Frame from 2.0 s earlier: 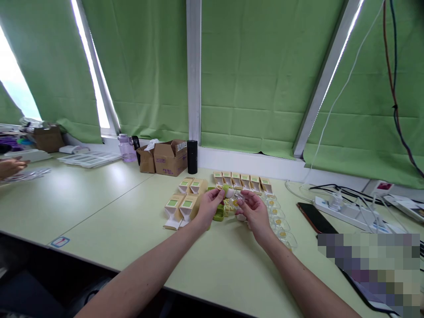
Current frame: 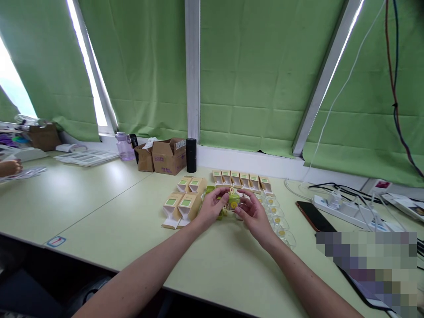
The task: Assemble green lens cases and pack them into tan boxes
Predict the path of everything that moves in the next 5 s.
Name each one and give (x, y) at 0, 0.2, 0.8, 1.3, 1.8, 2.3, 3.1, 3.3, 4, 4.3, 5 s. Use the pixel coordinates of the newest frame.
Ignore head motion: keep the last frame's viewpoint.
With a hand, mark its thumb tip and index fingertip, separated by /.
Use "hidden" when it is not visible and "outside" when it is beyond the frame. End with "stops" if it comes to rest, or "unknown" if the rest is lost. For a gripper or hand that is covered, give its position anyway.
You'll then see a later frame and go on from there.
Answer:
green lens case lid with white insert: (234, 198) (237, 195) (238, 196) (242, 195) (239, 199) (234, 202) (235, 222) stops
clear lens case cup: (234, 204) (237, 202) (238, 202) (242, 202) (239, 204) (233, 208) (235, 230) stops
left hand: (230, 195)/(232, 191) (232, 199)/(231, 191) (237, 206)/(235, 192) (236, 205)/(233, 190) (239, 210)/(234, 189) (236, 211)/(237, 196) (236, 235)/(239, 220) (235, 236)/(239, 222) (215, 186)/(217, 182) (216, 185)/(217, 179) (213, 181)/(212, 179)
right hand: (235, 207)/(239, 193) (239, 204)/(243, 191) (243, 203)/(243, 192) (250, 200)/(248, 194) (243, 206)/(250, 190) (249, 202)/(252, 189) (257, 197)/(257, 190) (257, 197)/(256, 191) (254, 198)/(253, 192) stops

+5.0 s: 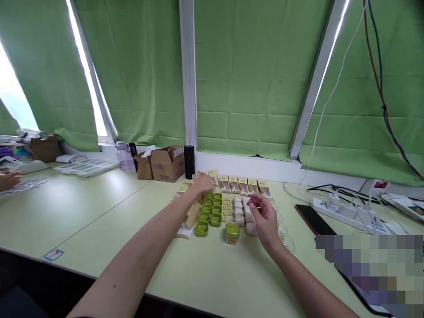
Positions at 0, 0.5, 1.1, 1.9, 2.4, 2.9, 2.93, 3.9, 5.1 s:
tan box with green label: (213, 178) (231, 181) (238, 188) (230, 213) (224, 193) (227, 193) (227, 193) (231, 199) (230, 203)
left hand: (211, 187)/(211, 185) (223, 203)/(226, 187) (231, 204)/(229, 186) (226, 215)/(226, 208) (226, 207)/(223, 193) (222, 201)/(221, 188) (222, 201)/(221, 188) (227, 212)/(226, 195) (228, 210)/(227, 197)
right hand: (250, 202)/(249, 197) (236, 187)/(239, 187) (241, 203)/(245, 187) (249, 213)/(248, 199) (246, 213)/(247, 197) (241, 215)/(239, 197) (240, 216)/(238, 197) (243, 211)/(239, 196) (238, 213)/(236, 198)

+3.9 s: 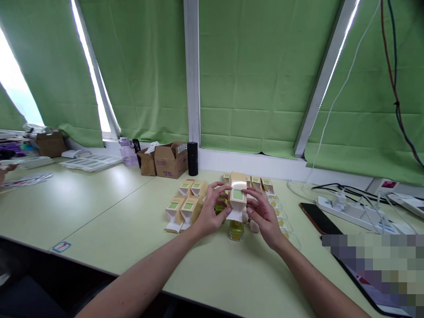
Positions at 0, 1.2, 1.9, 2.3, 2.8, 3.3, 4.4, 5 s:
left hand: (232, 208)/(231, 191) (232, 206)/(232, 193) (234, 207)/(233, 195) (235, 207)/(234, 194) (242, 228)/(236, 188) (236, 212)/(234, 190) (233, 206)/(230, 194) (234, 208)/(230, 193)

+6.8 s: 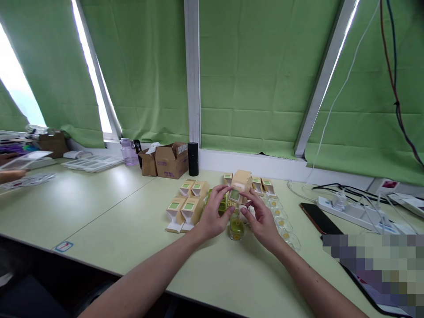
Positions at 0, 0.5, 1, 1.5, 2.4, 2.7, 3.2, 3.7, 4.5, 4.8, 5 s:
green lens case lid with white insert: (237, 226) (237, 226) (237, 226) (241, 233) (260, 204) (262, 198) (254, 195) (245, 204) (246, 208) (242, 212) (240, 213)
clear lens case cup: (236, 235) (236, 235) (236, 235) (239, 241) (253, 210) (255, 202) (246, 197) (239, 207) (241, 213) (238, 218) (236, 220)
tan box with green label: (239, 187) (232, 188) (222, 192) (229, 206) (236, 226) (235, 226) (236, 225) (236, 228) stops
left hand: (234, 208)/(234, 190) (231, 201)/(226, 184) (226, 194)/(217, 181) (229, 211)/(228, 191) (233, 236)/(236, 211) (230, 219)/(233, 200) (232, 217)/(240, 213) (231, 216)/(236, 202) (224, 220)/(236, 200) stops
right hand: (242, 208)/(240, 194) (242, 216)/(242, 191) (240, 221)/(237, 218) (247, 243)/(243, 232) (262, 209)/(264, 202) (264, 204)/(266, 195) (255, 201)/(258, 191) (250, 213)/(248, 200) (250, 215)/(247, 203) (247, 220)/(244, 209) (247, 222)/(242, 211)

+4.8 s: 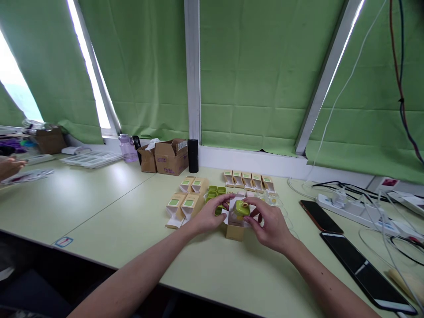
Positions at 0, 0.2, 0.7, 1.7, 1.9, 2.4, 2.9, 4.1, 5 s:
green lens case lid with white insert: (242, 208) (241, 210) (237, 216) (235, 221) (235, 222) (235, 223) (235, 223) (235, 223) hidden
right hand: (248, 217)/(244, 205) (247, 219)/(243, 208) (246, 226)/(240, 215) (239, 217)/(236, 223) (240, 218)/(236, 223) (246, 210)/(242, 213) (254, 210)/(248, 204) (248, 213)/(247, 200) (239, 216)/(242, 201)

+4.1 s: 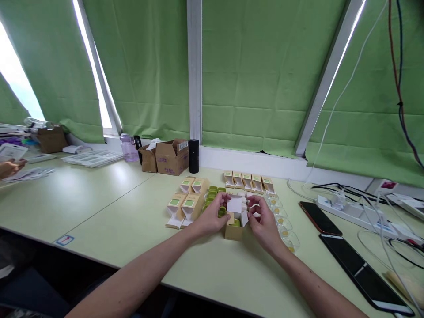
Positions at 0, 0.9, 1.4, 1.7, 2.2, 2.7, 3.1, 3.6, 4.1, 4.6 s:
left hand: (231, 216)/(231, 201) (231, 217)/(231, 201) (232, 217)/(228, 202) (231, 218)/(229, 205) (227, 217)/(231, 208) (228, 220)/(229, 221) (227, 223)/(227, 225) (227, 227)/(227, 228) (228, 229)/(226, 231) (226, 212)/(223, 220)
right hand: (248, 214)/(247, 201) (239, 216)/(243, 201) (240, 216)/(244, 200) (243, 218)/(242, 205) (244, 219)/(242, 217) (244, 223)/(243, 224) (246, 226)/(244, 228) (245, 229)/(244, 232) (245, 230)/(245, 234) (249, 228)/(242, 217)

